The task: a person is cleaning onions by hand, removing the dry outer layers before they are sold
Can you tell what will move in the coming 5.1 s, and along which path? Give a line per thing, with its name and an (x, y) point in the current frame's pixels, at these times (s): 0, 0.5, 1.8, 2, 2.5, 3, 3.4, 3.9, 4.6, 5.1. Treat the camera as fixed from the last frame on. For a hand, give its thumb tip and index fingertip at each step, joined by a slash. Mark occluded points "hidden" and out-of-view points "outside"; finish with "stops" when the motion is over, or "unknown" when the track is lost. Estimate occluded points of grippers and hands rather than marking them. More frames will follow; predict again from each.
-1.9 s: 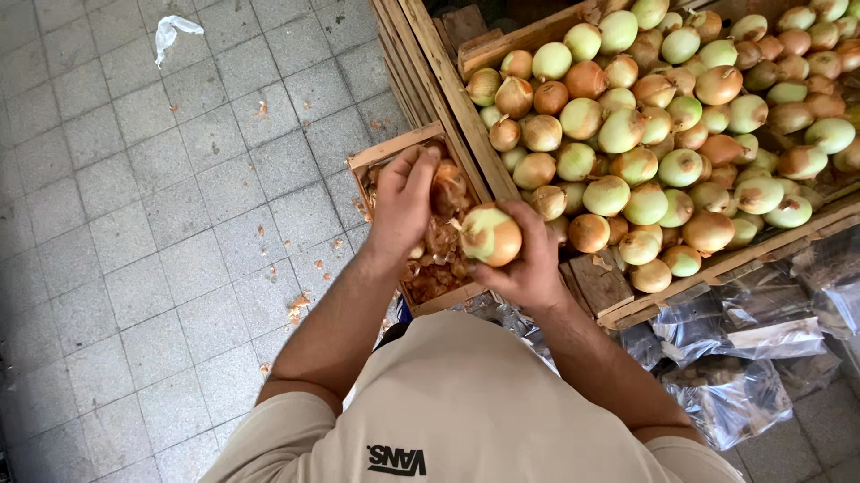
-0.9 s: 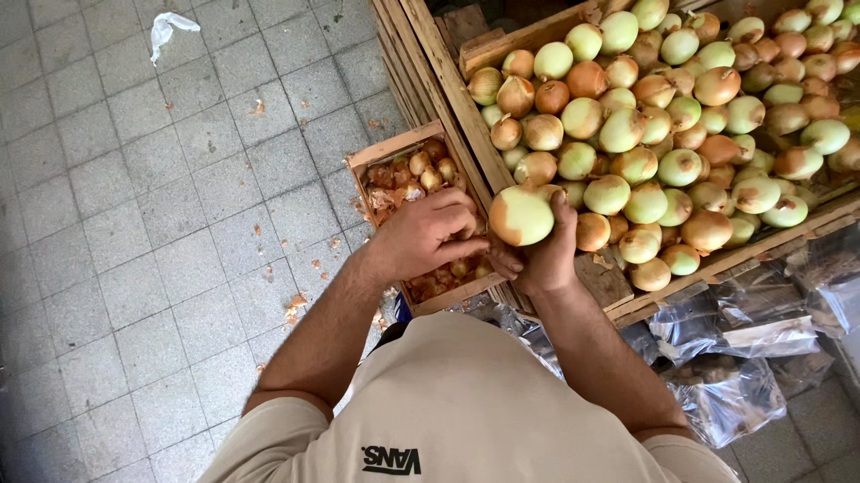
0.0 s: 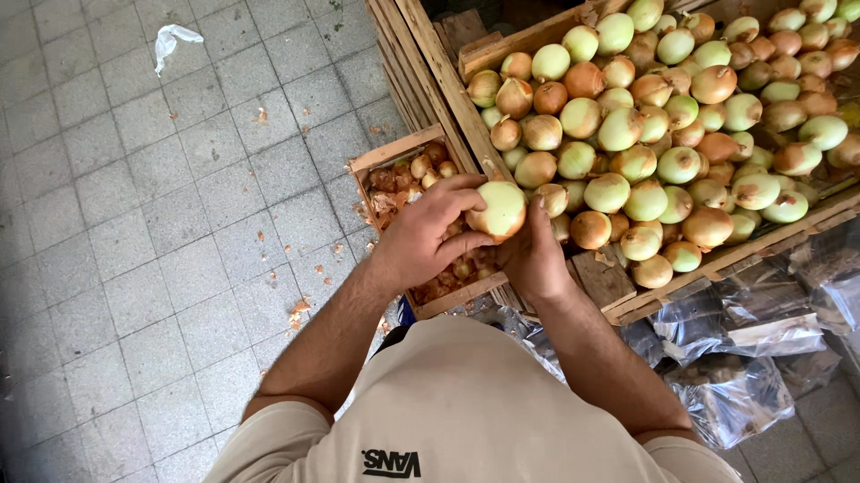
pale yellow onion with stem: (496, 209) (501, 211) (484, 230) (483, 236) (486, 240) (507, 242) (534, 229) (733, 180) hidden hidden
pale yellow onion: hidden hidden hidden hidden hidden hidden hidden hidden (421, 250) (425, 222)
left hand: (487, 238)/(483, 206) (497, 259)/(481, 206) (475, 263)/(462, 241) (477, 268)/(466, 232) (480, 275)/(468, 249) (483, 251)/(493, 243) (522, 261)/(527, 228) (475, 263)/(464, 246) (429, 268)/(424, 242) (424, 211)/(435, 207)
right hand: (546, 188)/(482, 192) (512, 215)/(533, 185) (500, 239)/(504, 197) (495, 245)/(497, 201) (499, 248)/(499, 207) (535, 236)/(519, 206) (554, 227)/(547, 197) (735, 185)/(772, 175) (490, 268)/(490, 268) (421, 212)/(430, 214)

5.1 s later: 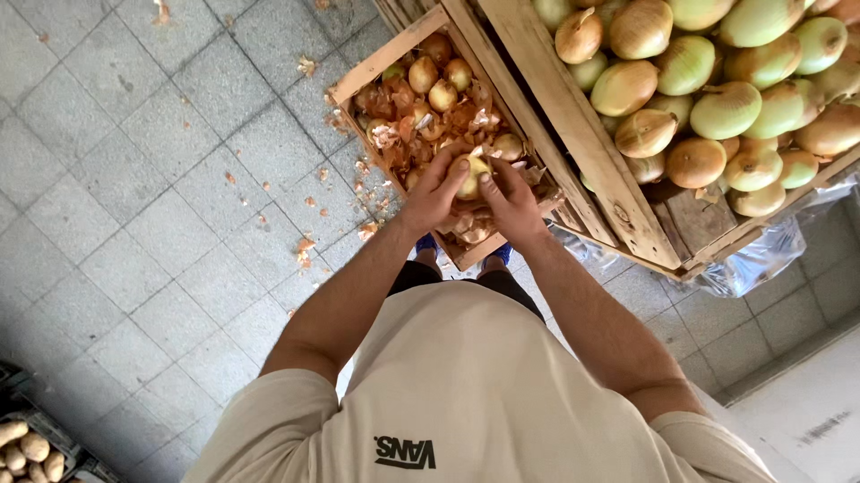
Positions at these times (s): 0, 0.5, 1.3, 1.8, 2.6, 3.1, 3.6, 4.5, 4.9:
pale yellow onion: (470, 176) (482, 173) (510, 184) (524, 190) (548, 227) (554, 205) (598, 207) (562, 214) (554, 225)
left hand: (468, 163)/(474, 147) (462, 133)/(476, 132) (521, 177)/(510, 164) (529, 202)/(517, 147) (543, 240)/(534, 187) (570, 225)/(541, 186) (540, 205)/(538, 195) (572, 235)/(536, 173) (533, 222)/(523, 175)
right hand: (472, 173)/(473, 161) (467, 195)/(483, 147) (524, 176)/(513, 155) (534, 225)/(550, 198) (575, 228)/(561, 209) (575, 156)/(554, 159) (598, 226)/(624, 159) (581, 243)/(599, 190) (564, 276)/(604, 221)

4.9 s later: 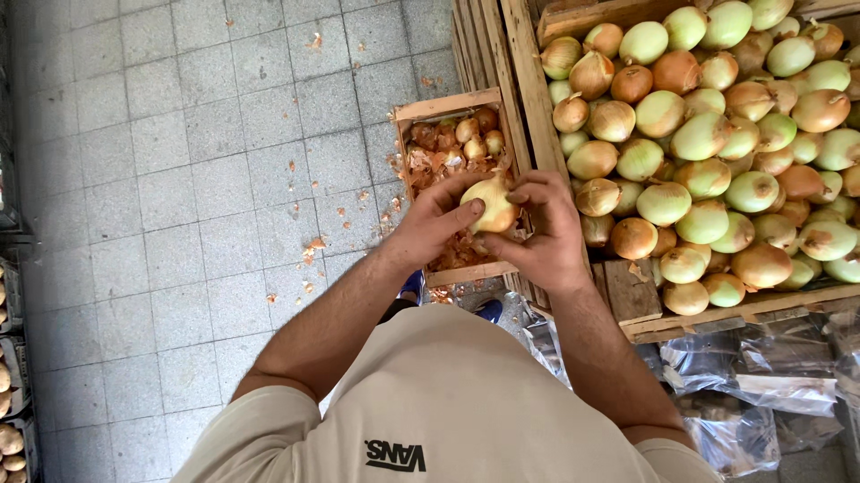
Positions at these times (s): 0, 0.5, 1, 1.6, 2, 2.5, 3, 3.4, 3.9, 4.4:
pale yellow onion: (489, 204) (482, 204) (484, 202) (499, 203) (519, 214) (516, 221) (489, 199) (484, 195) (464, 208) (776, 188)
left hand: (477, 201)/(487, 176) (474, 197)/(482, 177) (476, 191)/(485, 175) (488, 191)/(495, 177) (510, 205)/(513, 187) (503, 204)/(510, 201) (478, 162)/(490, 186) (465, 162)/(496, 179) (455, 176)/(464, 182) (471, 230)/(466, 196)
right hand: (478, 234)/(517, 199) (467, 232)/(512, 198) (473, 232)/(519, 209) (486, 234)/(534, 226) (506, 243)/(552, 218) (505, 243)/(547, 245) (491, 252)/(507, 251) (490, 221)/(505, 205) (483, 229)/(507, 178) (755, 170)/(830, 177)

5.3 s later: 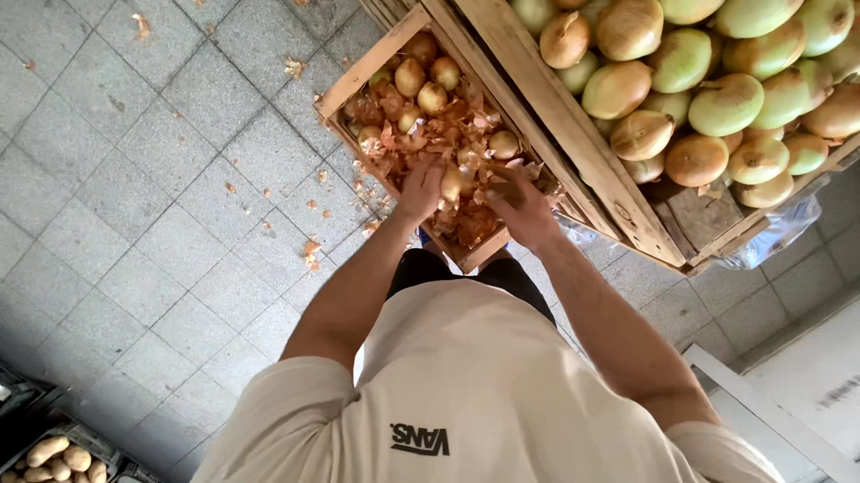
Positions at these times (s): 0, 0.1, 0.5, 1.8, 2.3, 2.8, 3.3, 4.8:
small yellow onion: (450, 184) (474, 182) (500, 201) hidden hidden hidden hidden hidden
golden yellow onion: (431, 98) (431, 98) (431, 98) (508, 168) (509, 169) (471, 169) (509, 177) (478, 172)
left hand: (447, 162)/(458, 170) (440, 156)/(446, 163) (440, 134)/(422, 96) (484, 176)/(431, 165) (582, 216)/(554, 182) (493, 212)/(506, 206) (571, 271)/(539, 230) (512, 201)/(487, 165)
right hand: (486, 197)/(492, 171) (467, 186)/(475, 158) (491, 192)/(487, 180) (542, 177)/(531, 187) (582, 177)/(561, 198) (534, 250)/(520, 187) (544, 257)/(530, 195) (508, 226)/(523, 165)

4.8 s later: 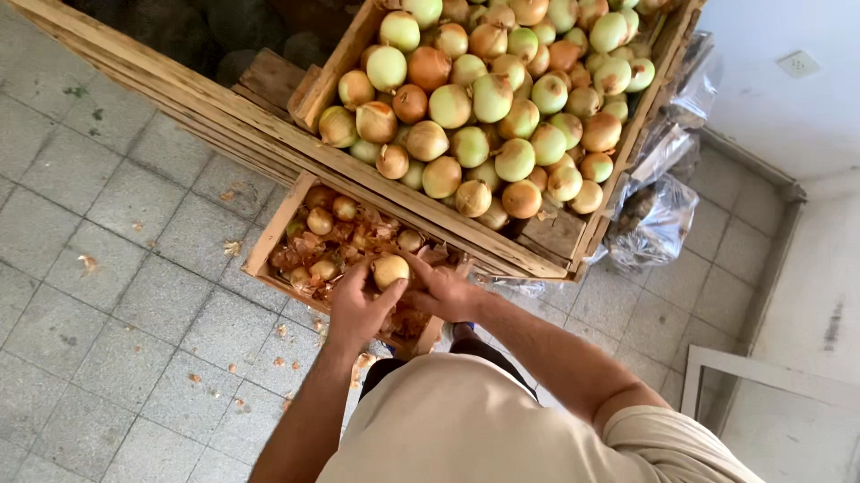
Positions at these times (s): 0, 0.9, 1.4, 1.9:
yellow-brown onion: (344, 208) hidden hidden (388, 267)
left hand: (402, 281)/(379, 262) (370, 216)/(345, 196) (356, 218)/(349, 204) (373, 248)/(389, 240)
right hand: (407, 301)/(398, 251) (503, 269)/(478, 279) (469, 298)/(462, 304) (380, 304)/(397, 234)

